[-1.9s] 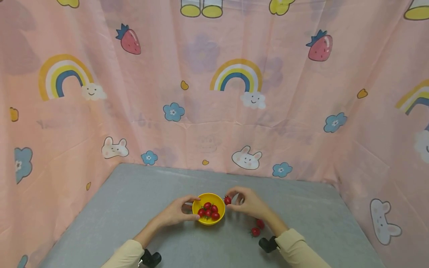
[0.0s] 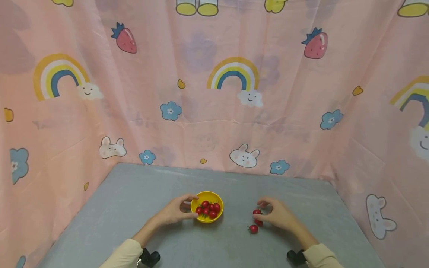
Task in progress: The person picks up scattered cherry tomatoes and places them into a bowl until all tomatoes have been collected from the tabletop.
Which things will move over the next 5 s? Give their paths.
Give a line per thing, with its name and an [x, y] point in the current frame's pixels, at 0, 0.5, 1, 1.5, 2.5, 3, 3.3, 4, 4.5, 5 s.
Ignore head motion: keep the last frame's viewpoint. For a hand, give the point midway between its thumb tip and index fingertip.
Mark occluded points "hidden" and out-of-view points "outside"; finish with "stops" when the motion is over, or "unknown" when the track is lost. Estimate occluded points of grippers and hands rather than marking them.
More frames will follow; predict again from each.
red cherry tomato: [257, 214] [257, 213] [258, 213] [258, 212] [252, 205] [244, 203] [238, 200] [221, 195] [208, 204] [208, 204]
right hand: [261, 208] [260, 211] [260, 212] [261, 211] [255, 206] [247, 203] [241, 200] [225, 195] [218, 195] [234, 196]

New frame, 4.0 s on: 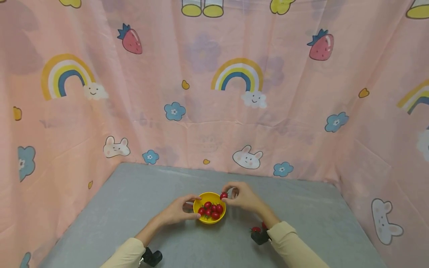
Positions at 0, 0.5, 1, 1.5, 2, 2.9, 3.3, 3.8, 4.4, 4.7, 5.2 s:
red cherry tomato: [224, 196] [210, 206] stops
red cherry tomato: [265, 225] [265, 225] [265, 225] [265, 225] [265, 225] [265, 225] [266, 224] [266, 223] [263, 213] [260, 206] [251, 198]
right hand: [228, 197] [221, 196] [237, 197] [253, 205] [265, 212] [270, 224] [270, 224] [270, 222] [267, 212] [264, 206] [255, 200]

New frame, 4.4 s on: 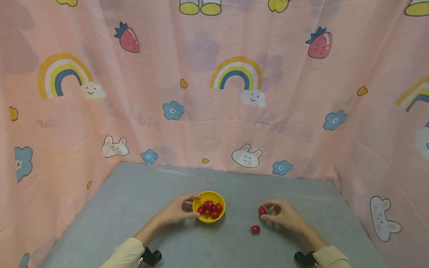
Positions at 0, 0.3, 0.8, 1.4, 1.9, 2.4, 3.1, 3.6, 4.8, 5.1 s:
red cherry tomato: [262, 211] [259, 205] [250, 197] [239, 193] [228, 192] [219, 194] [213, 199] stops
right hand: [266, 211] [263, 205] [255, 198] [244, 194] [233, 193] [224, 194] [236, 197] [257, 208] [259, 228] [259, 229]

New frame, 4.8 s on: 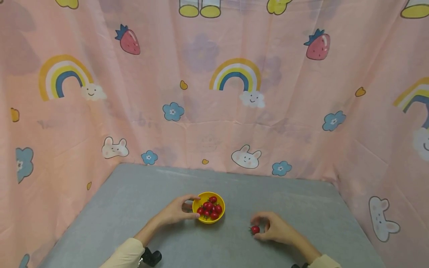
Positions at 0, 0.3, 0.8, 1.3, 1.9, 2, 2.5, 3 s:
red cherry tomato: [255, 230] [255, 229] [256, 227] [250, 218] [235, 201] [233, 199] [223, 197] [216, 202]
right hand: [258, 228] [259, 229] [259, 227] [253, 218] [239, 202] [237, 201] [227, 198] [226, 198]

